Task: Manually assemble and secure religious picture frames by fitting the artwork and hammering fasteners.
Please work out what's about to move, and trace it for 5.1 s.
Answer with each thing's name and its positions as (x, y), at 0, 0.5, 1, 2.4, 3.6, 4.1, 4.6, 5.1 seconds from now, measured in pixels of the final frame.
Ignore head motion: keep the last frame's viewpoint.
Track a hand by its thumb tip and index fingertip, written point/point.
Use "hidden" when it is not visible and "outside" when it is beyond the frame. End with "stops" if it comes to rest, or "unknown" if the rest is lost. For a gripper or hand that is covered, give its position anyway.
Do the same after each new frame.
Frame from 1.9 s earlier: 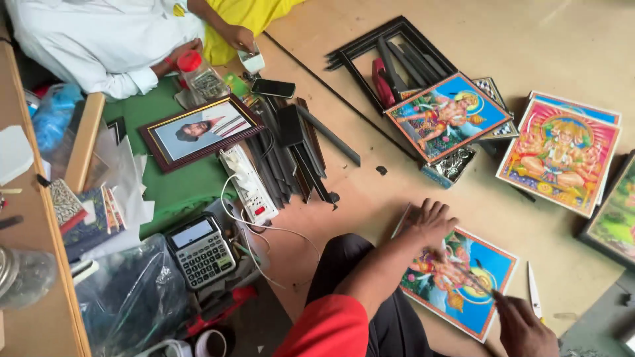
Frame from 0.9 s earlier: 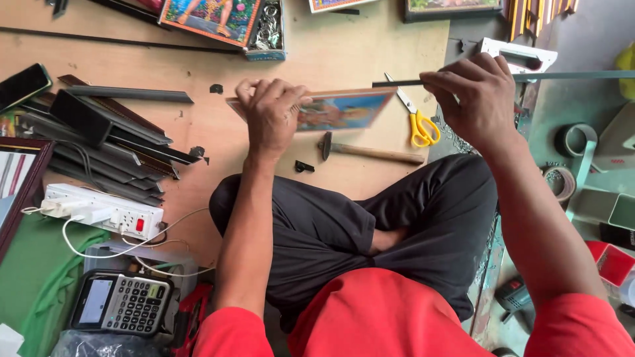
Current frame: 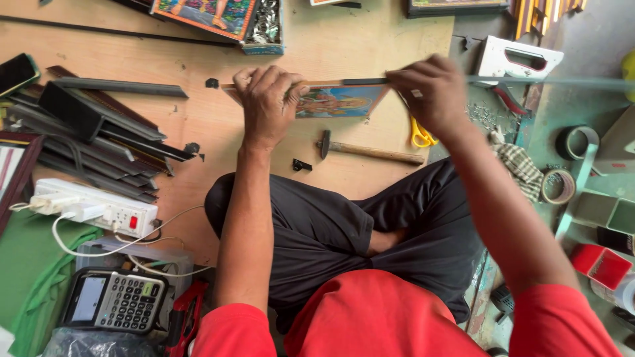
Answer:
blue Hanuman picture board: (317, 100) (291, 102) (303, 117) (299, 107) (300, 107) (296, 107) (295, 103) (326, 106)
long black frame strip: (501, 80) (405, 84) (395, 85) (446, 84) (459, 80) (529, 140) stops
yellow-handled scissors: (421, 133) (421, 133) (421, 133) (418, 113) (399, 130) (413, 118) (407, 128) (407, 128)
left hand: (309, 85)/(302, 80) (249, 82)/(225, 79) (250, 81)/(234, 79) (391, 87)/(393, 82) (397, 79)/(391, 79) (374, 70)/(384, 40) (378, 86)/(379, 46) (323, 92)/(320, 85)
right hand: (389, 83)/(389, 78) (296, 90)/(294, 83) (279, 87)/(274, 81) (420, 136)/(428, 125) (391, 163)/(391, 144) (422, 132)/(426, 119) (383, 88)/(381, 80) (439, 106)/(444, 95)

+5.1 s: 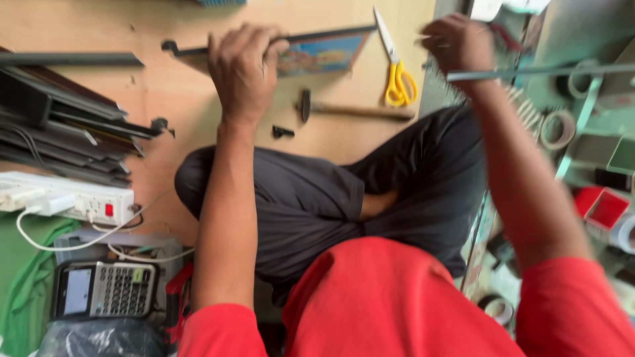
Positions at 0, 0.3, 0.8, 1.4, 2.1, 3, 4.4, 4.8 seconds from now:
left hand: (287, 38)/(282, 30) (284, 43)/(278, 33) (279, 48)/(279, 42) (287, 43)/(284, 35) (288, 44)/(284, 33) (282, 40)/(273, 35) (294, 39)/(288, 37) (295, 37)/(290, 36)
right hand: (424, 44)/(428, 29) (458, 82)/(463, 73) (463, 72)/(466, 69) (475, 71)/(471, 62) (473, 63)/(474, 51) (307, 19)/(312, 16) (297, 41)/(289, 32) (299, 41)/(298, 36)

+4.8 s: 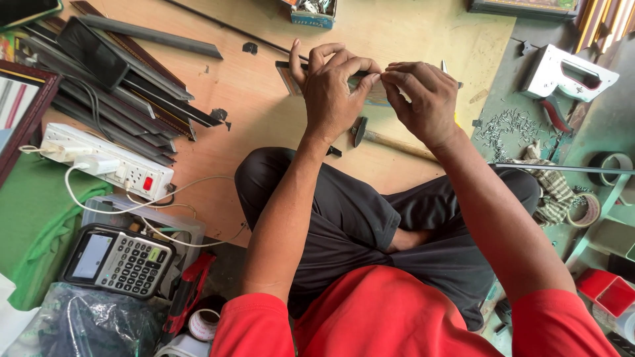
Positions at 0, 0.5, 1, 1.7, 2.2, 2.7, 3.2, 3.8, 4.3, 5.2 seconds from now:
blue Hanuman picture board: (375, 94) (374, 93) (376, 93) (373, 91) (379, 95) (380, 91) (375, 94) (379, 93) (373, 92) (336, 84)
wooden-handled hammer: (397, 144) (397, 144) (397, 144) (397, 144) (397, 144) (393, 147) (446, 122) (425, 102) (434, 98) (399, 184)
left hand: (381, 75)/(376, 73) (380, 73)/(374, 73) (378, 75)/(375, 71) (380, 76)/(372, 75) (378, 79)/(374, 77) (381, 80)/(374, 78) (381, 81)/(374, 80) (379, 80)/(375, 77) (365, 81)/(374, 74) (420, 99)/(413, 74)
right hand: (383, 79)/(386, 75) (381, 76)/(389, 72) (401, 66)/(403, 72) (380, 71)/(390, 71) (375, 76)/(393, 80) (413, 155)/(406, 142) (466, 167)/(465, 142) (456, 140)/(461, 108) (460, 136)/(462, 107) (413, 189)/(406, 175)

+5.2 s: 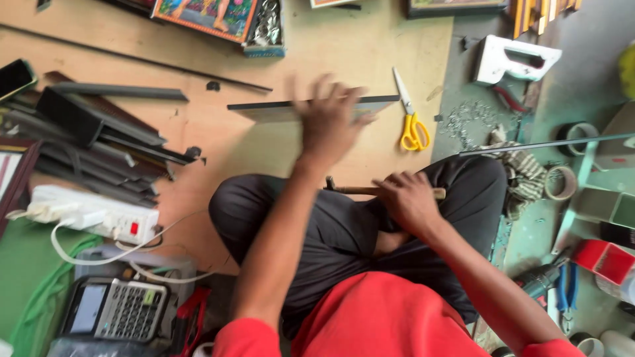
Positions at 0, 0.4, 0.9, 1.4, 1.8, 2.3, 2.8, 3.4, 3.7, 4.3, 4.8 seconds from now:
blue Hanuman picture board: (293, 112) (318, 96) (315, 115) (329, 108) (319, 116) (310, 114) (322, 110) (315, 109) (314, 106) (311, 111) (312, 117)
long black frame strip: (548, 145) (561, 142) (547, 104) (459, 70) (404, 115) (423, 94) (468, 80) (547, 98) (548, 89) (538, 95) (555, 97)
yellow-handled scissors: (411, 119) (411, 119) (411, 119) (411, 119) (411, 119) (411, 119) (411, 119) (411, 119) (411, 119) (408, 117) (418, 170)
wooden-handled hammer: (377, 190) (376, 169) stops
left hand: (371, 111)/(360, 90) (297, 77)/(286, 75) (247, 91)/(258, 96) (263, 90)/(275, 91) (270, 89)/(276, 79) (293, 91)/(287, 74) (272, 82)/(282, 67) (390, 75)/(413, 55) (411, 91)/(416, 79) (412, 89)/(410, 85) (414, 87)/(410, 85)
right hand: (391, 193)/(381, 180) (480, 152)/(471, 143) (444, 96)/(438, 87) (426, 80)/(416, 72) (348, 100)/(339, 90) (302, 98)/(291, 85) (345, 93)/(330, 77) (413, 91)/(395, 80) (424, 124)/(424, 114) (412, 131)/(410, 130) (409, 202)/(408, 177)

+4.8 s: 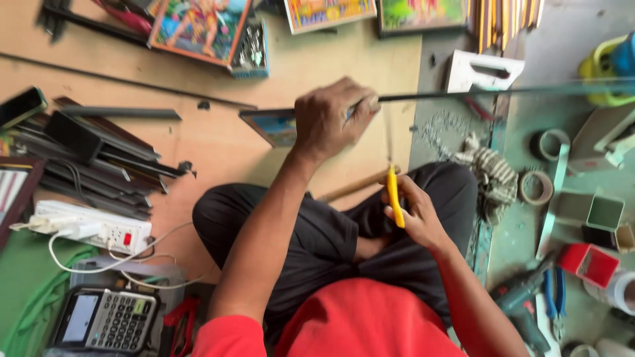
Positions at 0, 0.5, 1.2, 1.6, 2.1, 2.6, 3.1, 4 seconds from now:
blue Hanuman picture board: (286, 127) (287, 122) (285, 129) (333, 117) (330, 98) (331, 127) (344, 106) (329, 106)
long black frame strip: (456, 94) (493, 108) stops
yellow-handled scissors: (393, 178) (412, 128) (393, 134) stops
left hand: (375, 99)/(373, 97) (366, 87)/(375, 78) (348, 101)/(359, 69) (320, 105)/(316, 100) (318, 101)/(305, 87) (322, 113)/(314, 99) (336, 103)/(328, 87) (330, 97)/(326, 88)
right hand: (384, 209)/(385, 185) (403, 154)/(402, 139) (369, 112)/(365, 102) (395, 101)/(393, 90) unknown

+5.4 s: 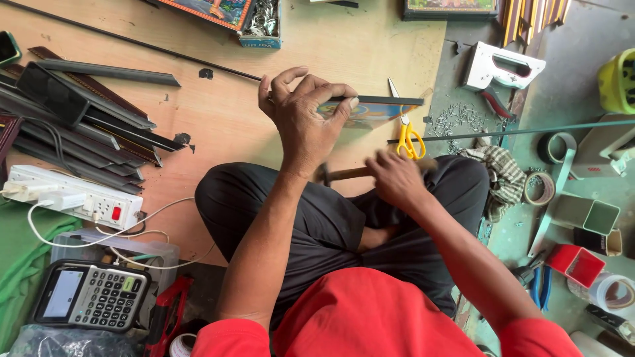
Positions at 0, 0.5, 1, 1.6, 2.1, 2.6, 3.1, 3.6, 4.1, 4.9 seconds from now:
blue Hanuman picture board: (359, 112) (357, 113) (356, 113) (356, 117) (309, 103) (321, 107) (320, 112) (334, 114) (331, 114) (360, 118)
long black frame strip: (516, 132) (516, 132) (516, 132) (516, 132) (516, 132) (516, 132) (524, 135) (561, 111) (500, 104) (438, 111)
yellow-handled scissors: (407, 129) (407, 129) (407, 129) (407, 129) (405, 126) (427, 92) (427, 83) stops
wooden-handled hammer: (369, 172) (416, 110) (408, 110) (419, 117) (364, 195) stops
left hand: (358, 100)/(351, 100) (358, 101)/(352, 100) (347, 102)/(347, 93) (341, 97)/(350, 90) (376, 79)/(378, 74) (245, 82)/(252, 96) (233, 84)/(250, 90) (249, 85)/(267, 91) (253, 88)/(269, 90) (260, 88)/(264, 72)
right hand: (379, 180)/(374, 166) (450, 146)/(458, 120) (446, 142)/(447, 115) (450, 150)/(443, 124) (394, 146)/(404, 134) (426, 103)/(426, 87) (414, 135)/(414, 130) (434, 104)/(434, 90) (408, 101)/(408, 92) (289, 105)/(284, 94)

